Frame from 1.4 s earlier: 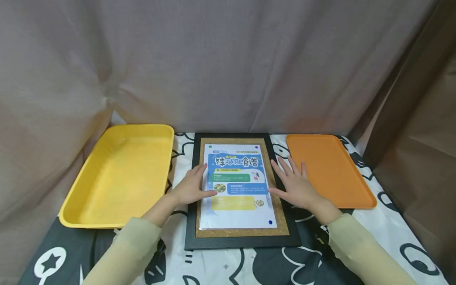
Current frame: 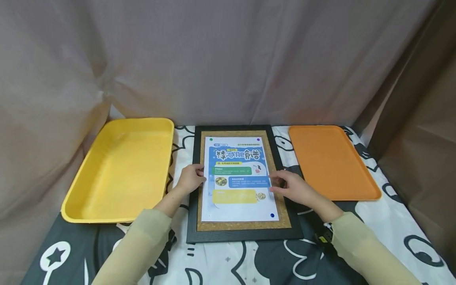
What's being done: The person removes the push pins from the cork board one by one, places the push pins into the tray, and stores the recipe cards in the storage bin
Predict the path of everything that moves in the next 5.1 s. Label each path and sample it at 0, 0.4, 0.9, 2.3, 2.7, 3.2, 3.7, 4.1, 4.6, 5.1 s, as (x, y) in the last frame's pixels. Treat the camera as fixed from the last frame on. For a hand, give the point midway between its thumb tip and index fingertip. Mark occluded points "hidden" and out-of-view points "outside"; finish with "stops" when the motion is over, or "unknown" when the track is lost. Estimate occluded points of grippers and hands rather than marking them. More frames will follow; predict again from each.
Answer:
blue push pin: (272, 215) hidden hidden hidden (281, 191) (309, 163) hidden hidden hidden (315, 168)
right hand: (276, 184) (277, 213) (278, 216) (282, 216) (289, 192) (314, 160) (322, 156) (322, 160) (322, 166) (322, 166)

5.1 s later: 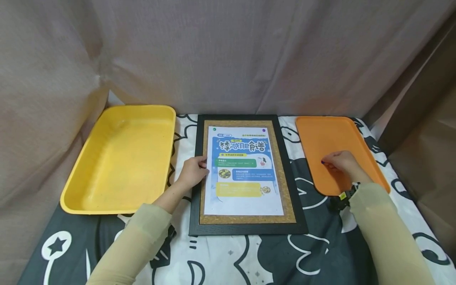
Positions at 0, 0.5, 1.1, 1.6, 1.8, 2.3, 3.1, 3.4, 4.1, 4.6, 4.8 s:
purple push pin: (264, 130) (264, 130) (264, 130) (264, 130) (264, 130) (264, 130) hidden hidden (266, 139) (271, 141) (272, 140)
right hand: (330, 160) (325, 142) (300, 124) (279, 125) (275, 128) (271, 132) (271, 133) (270, 133) (273, 136) (278, 138) (279, 138)

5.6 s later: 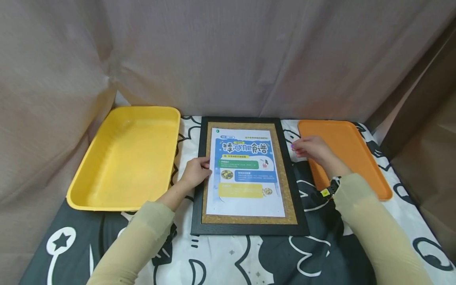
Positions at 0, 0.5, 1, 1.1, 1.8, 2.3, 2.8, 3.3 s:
purple push pin: (293, 147) (305, 152) (316, 158) (319, 160) (329, 173) (329, 175) (330, 175) hidden
right hand: (298, 146) (310, 151) (322, 156) (325, 158) (335, 172) (335, 174) unknown

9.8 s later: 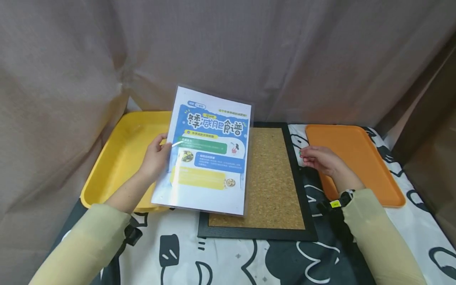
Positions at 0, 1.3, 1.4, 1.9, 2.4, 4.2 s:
laminated recipe card: hidden (124, 143) (130, 148) (138, 158) (137, 163) (137, 162)

